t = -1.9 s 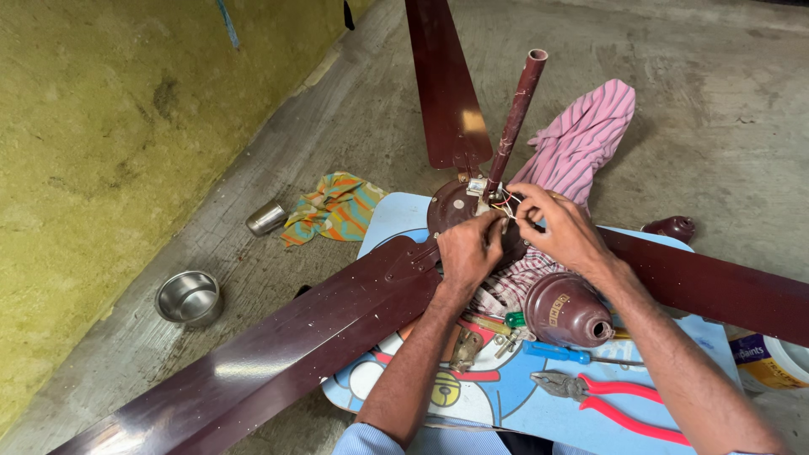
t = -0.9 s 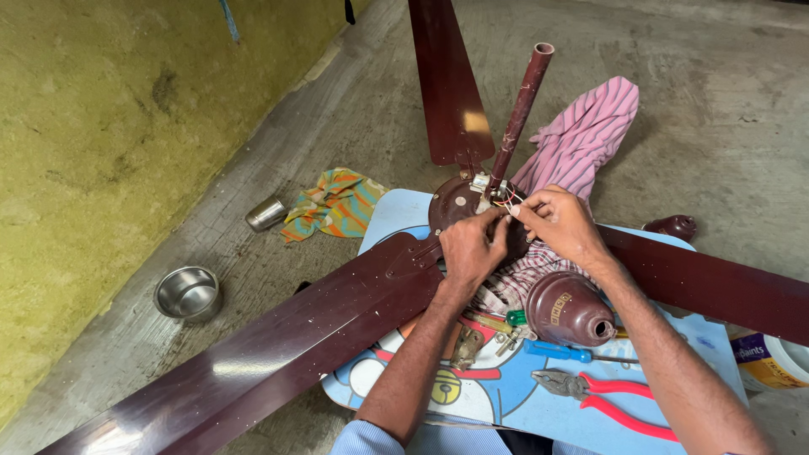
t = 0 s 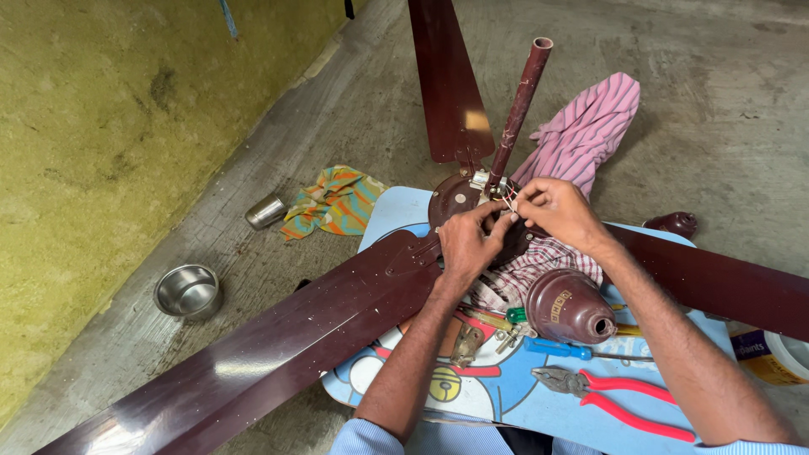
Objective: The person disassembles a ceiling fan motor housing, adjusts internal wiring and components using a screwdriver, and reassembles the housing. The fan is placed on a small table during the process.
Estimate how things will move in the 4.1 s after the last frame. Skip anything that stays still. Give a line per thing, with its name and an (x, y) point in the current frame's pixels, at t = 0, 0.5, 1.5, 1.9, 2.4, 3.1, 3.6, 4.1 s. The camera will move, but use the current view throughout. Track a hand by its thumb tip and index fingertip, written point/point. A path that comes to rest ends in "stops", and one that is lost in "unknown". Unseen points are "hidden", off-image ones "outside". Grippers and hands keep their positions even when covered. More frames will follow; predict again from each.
left hand: (513, 216)/(503, 205) (503, 210)/(501, 197) (501, 207)/(497, 197) (503, 213)/(500, 204) (497, 222)/(494, 216) (494, 214)/(492, 212) (473, 208)/(472, 200) (481, 221)/(477, 209)
right hand: (520, 207)/(518, 206) (514, 201)/(515, 198) (516, 205)/(519, 193) (511, 203)/(516, 182) (529, 201)/(532, 190) (504, 224)/(492, 215) (504, 220)/(500, 211) (505, 220)/(505, 211)

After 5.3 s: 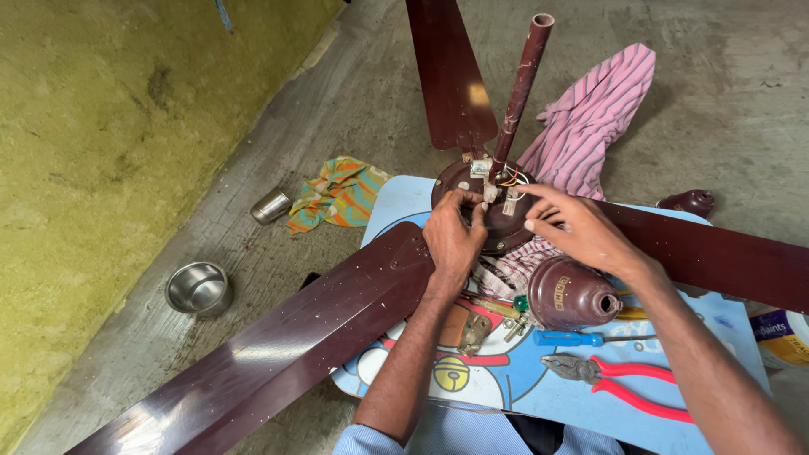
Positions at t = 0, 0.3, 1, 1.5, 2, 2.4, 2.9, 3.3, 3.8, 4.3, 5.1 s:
clear yellowish tester screwdriver: (494, 306) (494, 306) (494, 306) (494, 306) (484, 304) (498, 239) (498, 235) (503, 232) (502, 229) (512, 233) (507, 223)
left hand: (484, 206)/(476, 201) (483, 207)/(475, 202) (490, 208)/(477, 201) (472, 209)/(479, 199) (464, 211)/(478, 200) (480, 216)/(478, 202) (498, 219)/(481, 200) (499, 219)/(481, 201) (492, 216)/(485, 201) (486, 206)/(475, 195) (507, 173)/(505, 167)
right hand: (529, 226)/(517, 192) (556, 263)/(553, 234) (656, 313)/(641, 292) (575, 338)/(558, 326) (483, 306)/(490, 300) (498, 247)/(499, 247) (496, 246)/(500, 246) (501, 244)/(509, 244) (502, 236)/(513, 238) (505, 235)/(518, 235) (510, 225)/(514, 232)

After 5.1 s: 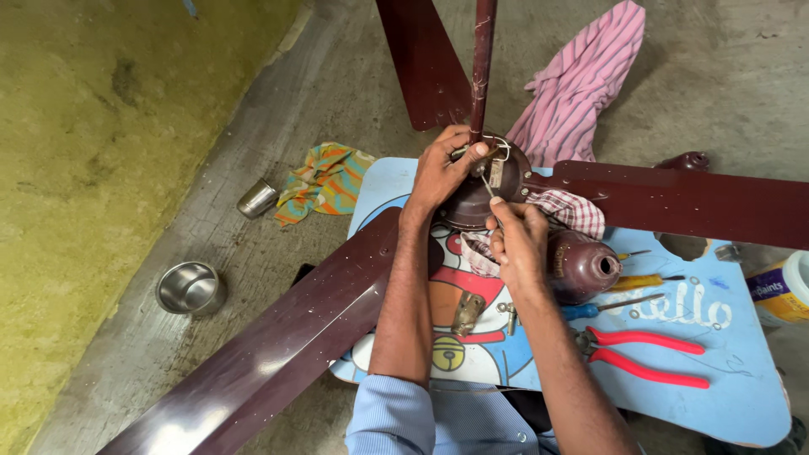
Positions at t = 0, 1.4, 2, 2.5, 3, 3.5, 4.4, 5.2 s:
left hand: (488, 146)/(487, 141) (481, 145)/(479, 145) (476, 147)/(468, 155) (475, 142)/(470, 152) (482, 146)/(467, 155) (480, 144)/(477, 149) (484, 147)/(472, 145) (483, 145)/(461, 115)
right hand: (496, 201)/(501, 208) (483, 202)/(495, 204) (493, 195)/(511, 193) (484, 201)/(503, 204) (485, 206)/(503, 200) (488, 198)/(507, 190) (492, 195)/(506, 193) (502, 195)/(511, 183)

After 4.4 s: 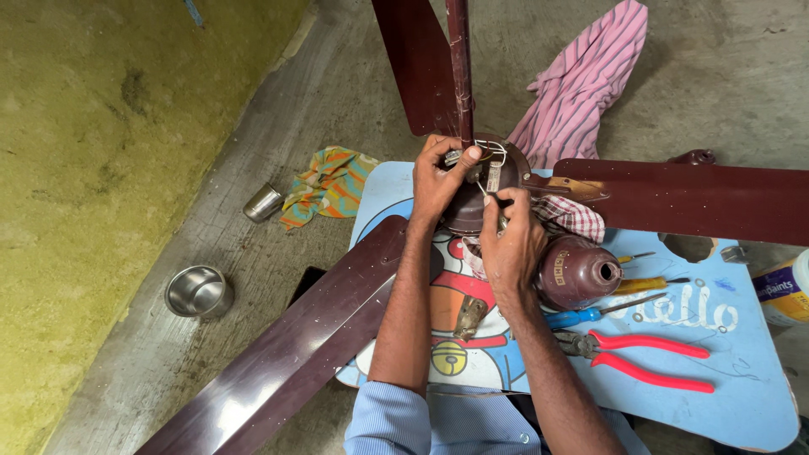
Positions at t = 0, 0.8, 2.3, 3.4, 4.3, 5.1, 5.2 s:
clear yellowish tester screwdriver: (493, 205) (498, 198) (494, 206) (497, 210) (500, 210) (511, 156) (502, 157)
left hand: (479, 152)/(468, 150) (478, 150)/(456, 121) (475, 149)/(469, 138) (475, 149)/(468, 140) (477, 151)/(466, 137) (470, 155)/(460, 136) (468, 154)/(459, 133)
right hand: (489, 199)/(502, 197) (498, 199)/(507, 187) (493, 195)/(500, 181) (483, 199)/(505, 190) (488, 198)/(504, 196) (502, 172)/(503, 157) (495, 175)/(495, 162)

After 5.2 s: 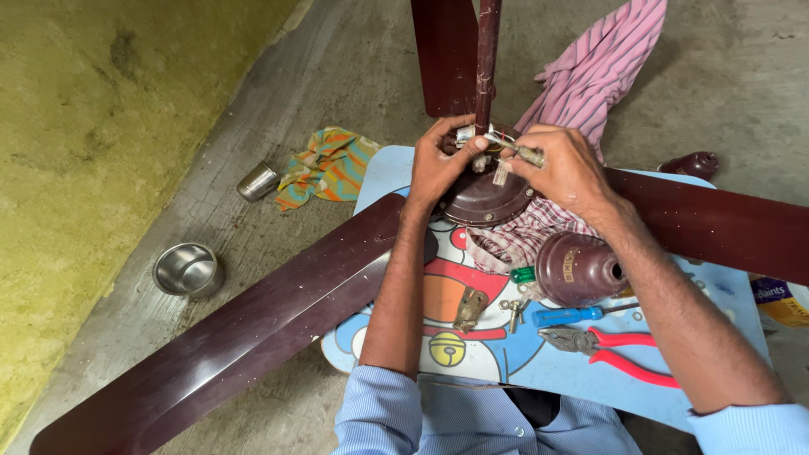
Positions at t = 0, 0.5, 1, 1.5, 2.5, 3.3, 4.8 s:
clear yellowish tester screwdriver: (518, 149) (513, 156) (515, 154) (513, 153) (498, 174) (494, 174) (504, 179)
left hand: (484, 144)/(475, 122) (476, 147)/(467, 119) (489, 169)/(496, 153) (487, 162)/(485, 154) (475, 160)/(468, 160) stops
right hand: (510, 167)/(511, 154) (498, 172)/(495, 157) (501, 166)/(500, 150) (497, 168)/(500, 155) (501, 187)/(506, 165) (504, 186)/(505, 164) (499, 187)/(498, 170)

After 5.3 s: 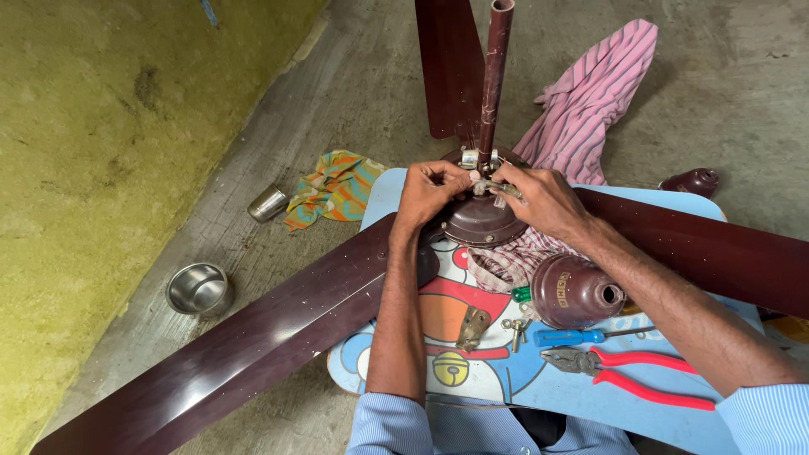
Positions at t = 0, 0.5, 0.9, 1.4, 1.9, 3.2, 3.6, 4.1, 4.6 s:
clear yellowish tester screwdriver: (503, 188) (504, 178) (504, 174) (499, 168) (560, 175) (506, 227) (507, 227) (504, 226) (503, 222)
left hand: (472, 178)/(470, 180) (476, 185)/(472, 183) (500, 190)/(468, 181) (493, 189)/(482, 179) stops
right hand: (498, 193)/(498, 176) (499, 188)/(503, 173) (507, 185)/(501, 171) (509, 182)/(507, 166) (543, 180)/(554, 171) (493, 221)/(506, 218) stops

